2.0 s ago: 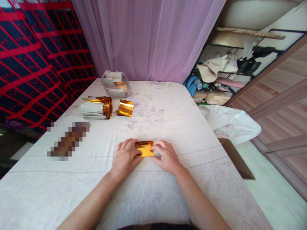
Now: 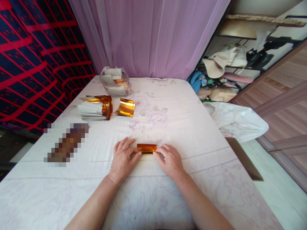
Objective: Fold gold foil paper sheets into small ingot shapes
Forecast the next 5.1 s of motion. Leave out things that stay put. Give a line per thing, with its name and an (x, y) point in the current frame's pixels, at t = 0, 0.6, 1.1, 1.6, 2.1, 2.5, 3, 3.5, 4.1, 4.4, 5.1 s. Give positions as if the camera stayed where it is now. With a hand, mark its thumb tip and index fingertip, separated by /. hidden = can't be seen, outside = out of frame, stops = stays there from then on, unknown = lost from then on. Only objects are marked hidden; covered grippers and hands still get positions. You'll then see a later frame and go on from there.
left hand: (138, 152)/(138, 154) (139, 152)/(138, 155) (139, 151)/(137, 155) (139, 151)/(137, 156) (139, 152)/(137, 156) (138, 151)/(141, 152) (138, 152)/(142, 152) (145, 152)/(142, 151) (138, 152)/(140, 150) (138, 152)/(139, 150) (135, 152)/(137, 150)
right hand: (156, 151)/(156, 155) (156, 151)/(157, 155) (156, 151)/(157, 155) (155, 151)/(157, 155) (156, 150)/(157, 152) (155, 151)/(155, 152) (148, 152)/(155, 151) (155, 150)/(155, 151) (155, 151)/(155, 152) (150, 149)/(155, 150) (158, 147)/(157, 148)

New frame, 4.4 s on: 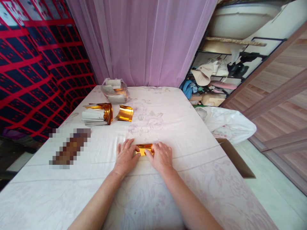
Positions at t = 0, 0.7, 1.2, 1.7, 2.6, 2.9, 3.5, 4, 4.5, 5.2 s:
gold foil paper sheet: (144, 149) (144, 150) (143, 150) (144, 152) (146, 152) (146, 157) (146, 157) (145, 156) (147, 156) (146, 152)
left hand: (137, 153)/(138, 152) (134, 154)/(136, 152) (135, 154)/(135, 147) (135, 155)/(135, 152) (138, 152)/(136, 153) (138, 153)/(137, 142) (140, 155)/(143, 155) stops
right hand: (148, 150)/(152, 152) (155, 148)/(154, 149) (154, 150)/(152, 148) (153, 153)/(152, 147) (156, 150)/(153, 145) (155, 150)/(152, 143) (155, 151)/(153, 141) (149, 152)/(149, 155) (157, 153)/(153, 154) (152, 161)/(149, 159)

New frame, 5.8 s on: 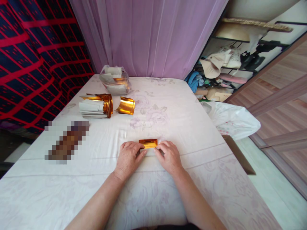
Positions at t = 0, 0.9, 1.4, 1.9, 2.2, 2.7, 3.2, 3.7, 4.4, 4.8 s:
left hand: (145, 151)/(144, 148) (151, 163)/(152, 155) (150, 162)/(152, 154) (150, 162)/(151, 154) (150, 163)/(151, 154) (150, 162)/(152, 152) (150, 162)/(152, 153) stops

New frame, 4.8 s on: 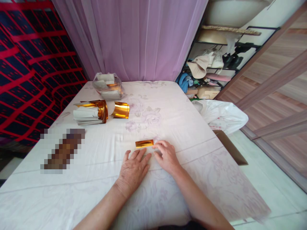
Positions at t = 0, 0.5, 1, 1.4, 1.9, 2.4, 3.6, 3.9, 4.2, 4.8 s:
left hand: (148, 163)/(151, 155) (145, 165)/(148, 156) (136, 166)/(140, 157) (137, 167)/(140, 158) (138, 167)/(140, 157) (138, 161)/(140, 158) (138, 156)/(140, 149) (138, 156)/(139, 148) (138, 157)/(141, 152) (139, 157)/(141, 151)
right hand: (155, 152)/(152, 148) (154, 151)/(152, 148) (153, 151)/(152, 148) (155, 152)/(152, 147) (144, 170)/(141, 153) (157, 152)/(153, 147) (154, 150)/(153, 152) (157, 153)/(154, 155) (157, 157)/(153, 153) (156, 152)/(154, 152)

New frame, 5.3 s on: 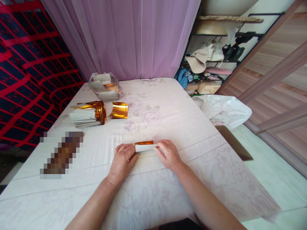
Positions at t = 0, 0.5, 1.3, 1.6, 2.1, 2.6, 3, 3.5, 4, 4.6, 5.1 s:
gold foil paper sheet: (144, 146) (144, 146) (143, 152) (142, 150) (145, 150) (149, 147) (150, 149) (151, 151) (151, 151) (149, 147) (150, 146)
left hand: (137, 154)/(140, 149) (137, 150)/(137, 152) (139, 147)/(138, 145) (137, 146)/(138, 142) (141, 142)/(139, 127) (143, 144)/(140, 133) (143, 146)/(142, 137) (148, 161)/(150, 152) (151, 165)/(152, 152) (150, 159)/(152, 153) (151, 159)/(150, 153)
right hand: (155, 147)/(155, 150) (154, 150)/(154, 148) (145, 147)/(142, 140) (146, 147)/(146, 147) (151, 141)/(149, 145) (159, 145)/(157, 148) (160, 147)/(160, 151) (164, 149)/(161, 149) (163, 155)/(155, 151) (165, 154)/(156, 153) (158, 152)/(157, 153)

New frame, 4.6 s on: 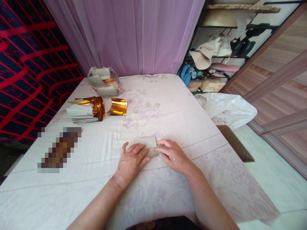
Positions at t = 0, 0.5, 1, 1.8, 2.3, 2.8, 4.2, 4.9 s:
left hand: (147, 157)/(149, 151) (148, 158)/(148, 152) (141, 150)/(145, 141) (150, 164)/(151, 152) (150, 164)/(150, 152) (150, 164)/(150, 153) (144, 165)/(146, 154) (139, 161)/(140, 155)
right hand: (163, 153)/(154, 152) (156, 150)/(155, 152) (155, 146)/(156, 150) (155, 146)/(156, 148) (155, 146)/(156, 148) (156, 147)/(155, 148) (158, 149)/(154, 147) (158, 148)/(155, 147)

